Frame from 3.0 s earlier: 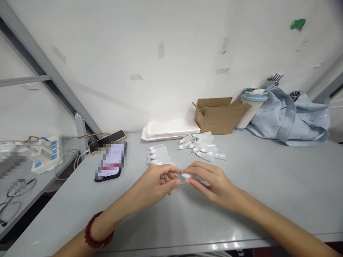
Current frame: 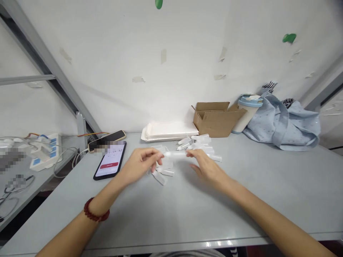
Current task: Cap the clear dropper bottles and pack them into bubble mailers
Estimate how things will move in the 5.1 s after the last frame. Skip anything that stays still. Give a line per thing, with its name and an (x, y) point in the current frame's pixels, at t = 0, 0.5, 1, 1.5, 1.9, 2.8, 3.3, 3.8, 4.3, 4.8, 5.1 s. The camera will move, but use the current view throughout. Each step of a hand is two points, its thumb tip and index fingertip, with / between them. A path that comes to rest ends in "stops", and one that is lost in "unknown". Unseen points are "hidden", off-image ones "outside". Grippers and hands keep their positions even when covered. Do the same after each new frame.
clear dropper bottle: (176, 155) (157, 147) stops
clear dropper bottle: hidden hidden hidden hidden (187, 155) (190, 160) (187, 162) (187, 164) (186, 168) stops
left hand: (163, 154)/(162, 164) (151, 146)/(151, 151) (149, 144)/(149, 147) (149, 142)/(149, 141) (151, 142)/(151, 142) (176, 171)/(180, 167) (172, 166)/(175, 161) (171, 163)/(168, 162) (173, 165)/(178, 168) stops
right hand: (193, 163)/(186, 155) (196, 159)/(190, 154) (189, 156)/(180, 148) (193, 158)/(183, 150) (194, 157)/(181, 156) (192, 161)/(186, 160) (190, 167)/(183, 161) (190, 170)/(182, 164) (190, 173)/(180, 167) stops

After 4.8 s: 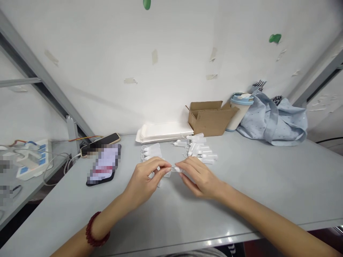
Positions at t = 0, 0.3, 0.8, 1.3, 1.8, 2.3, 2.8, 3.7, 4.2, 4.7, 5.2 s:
clear dropper bottle: (181, 169) (181, 169) (181, 170) (180, 175) (183, 183) (182, 182) (183, 178) (191, 170) (173, 157) (155, 151) (152, 148)
left hand: (169, 167)/(171, 171) (168, 167)/(171, 171) (170, 168)/(172, 171) (170, 174)/(172, 178) (176, 185)/(177, 192) (175, 180)/(178, 181) (175, 179)/(176, 185) (173, 177)/(175, 174) (160, 160)/(160, 166) (148, 151)/(147, 157) (147, 152)/(142, 160)
right hand: (184, 174)/(175, 169) (183, 174)/(174, 168) (184, 175)/(175, 169) (185, 181)/(176, 177) (189, 187)/(184, 191) (187, 179)/(180, 183) (188, 174)/(180, 176) (196, 164)/(189, 169) (195, 158)/(189, 160) (198, 153)/(192, 155) (196, 153)/(189, 152)

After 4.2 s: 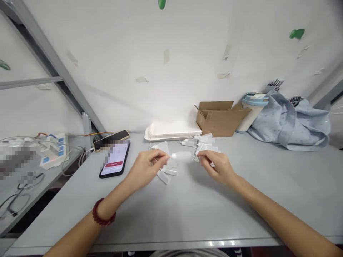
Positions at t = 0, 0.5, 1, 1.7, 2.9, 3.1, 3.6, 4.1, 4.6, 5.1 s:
clear dropper bottle: (182, 156) (164, 149) (161, 146) (164, 145) hidden hidden hidden hidden hidden hidden
clear dropper bottle: hidden hidden hidden hidden (198, 147) (199, 150) (196, 154) (195, 157) (194, 159) (194, 160)
left hand: (169, 157)/(169, 164) (157, 149)/(155, 154) (156, 149)/(151, 157) (156, 147)/(154, 153) (161, 151)/(161, 157) (166, 156)/(167, 155) (173, 163)/(175, 168) (176, 166)/(176, 174) (177, 168)/(178, 175) (177, 169)/(178, 175)
right hand: (205, 158)/(198, 159) (207, 153)/(200, 155) (205, 153)/(198, 152) (187, 161)/(189, 150) (200, 152)/(193, 149) (201, 154)/(197, 148) (201, 156)/(198, 151) (200, 158)/(197, 154) (199, 161)/(196, 157) (199, 161)/(196, 157)

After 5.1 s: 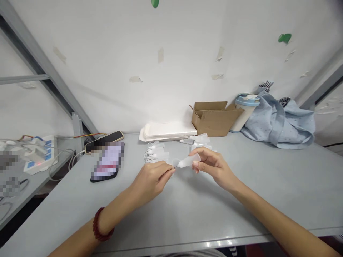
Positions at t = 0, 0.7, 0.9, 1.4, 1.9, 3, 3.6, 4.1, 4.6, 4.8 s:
clear dropper bottle: (189, 161) (189, 167) (188, 167) (188, 163) (186, 165) (158, 147) (160, 147) (160, 147) hidden hidden
clear dropper bottle: hidden hidden hidden hidden hidden hidden (200, 156) (196, 155) (192, 154) (187, 161)
left hand: (172, 170)/(173, 176) (174, 176)/(172, 186) (173, 175)/(172, 184) (171, 172)/(175, 176) (171, 172)/(174, 177) (151, 152)/(151, 144) (154, 153)/(155, 145) (157, 155)/(159, 152) (166, 162)/(168, 162) (173, 167)/(174, 164)
right hand: (194, 162)/(191, 158) (192, 166)/(187, 166) (191, 166)/(187, 164) (193, 163)/(187, 161) (189, 166)/(185, 163) (196, 160)/(194, 161) (209, 157)/(197, 157) unknown

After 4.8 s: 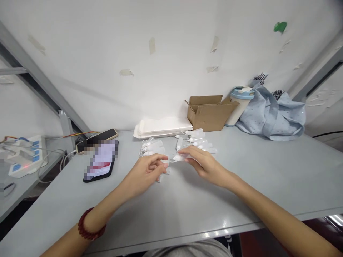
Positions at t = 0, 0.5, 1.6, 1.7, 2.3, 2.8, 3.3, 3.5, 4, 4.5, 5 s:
clear dropper bottle: (182, 156) (183, 158) (183, 164) (184, 162) (184, 164) (184, 166) (183, 172) (184, 173) (183, 173) (183, 168) (177, 157)
left hand: (168, 163)/(170, 160) (168, 165)/(169, 158) (169, 166)/(171, 174) (170, 166)/(171, 174) (169, 166)/(171, 175) (171, 169)/(172, 177) (173, 177)/(173, 187) (175, 178)/(174, 187) (174, 176)/(175, 184) (174, 172)/(175, 174) (161, 158)/(163, 162)
right hand: (187, 158)/(178, 155) (187, 155)/(181, 156) (185, 157)/(186, 168) (185, 156)/(187, 168) (186, 157)/(189, 169) (185, 159)/(187, 170) (187, 166)/(188, 174) (186, 166)/(187, 174) (184, 164)/(186, 174) (185, 160)/(184, 170) (188, 155)/(186, 153)

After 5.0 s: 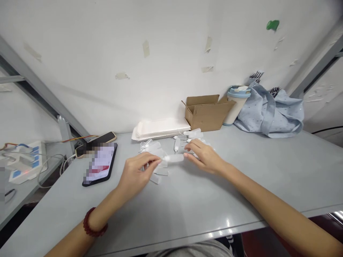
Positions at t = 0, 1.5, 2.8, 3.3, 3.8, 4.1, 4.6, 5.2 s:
clear dropper bottle: (177, 144) (176, 159) (176, 164) stops
left hand: (158, 160)/(160, 164) (164, 163)/(165, 150) (166, 163)/(166, 173) (165, 163)/(164, 173) (166, 162)/(166, 172) (165, 162)/(166, 170) (166, 165)/(168, 172) (163, 166)/(165, 172)
right hand: (185, 155)/(184, 153) (177, 162)/(171, 159) (178, 168)/(168, 165) (178, 169)/(168, 166) (178, 169)/(168, 167) stops

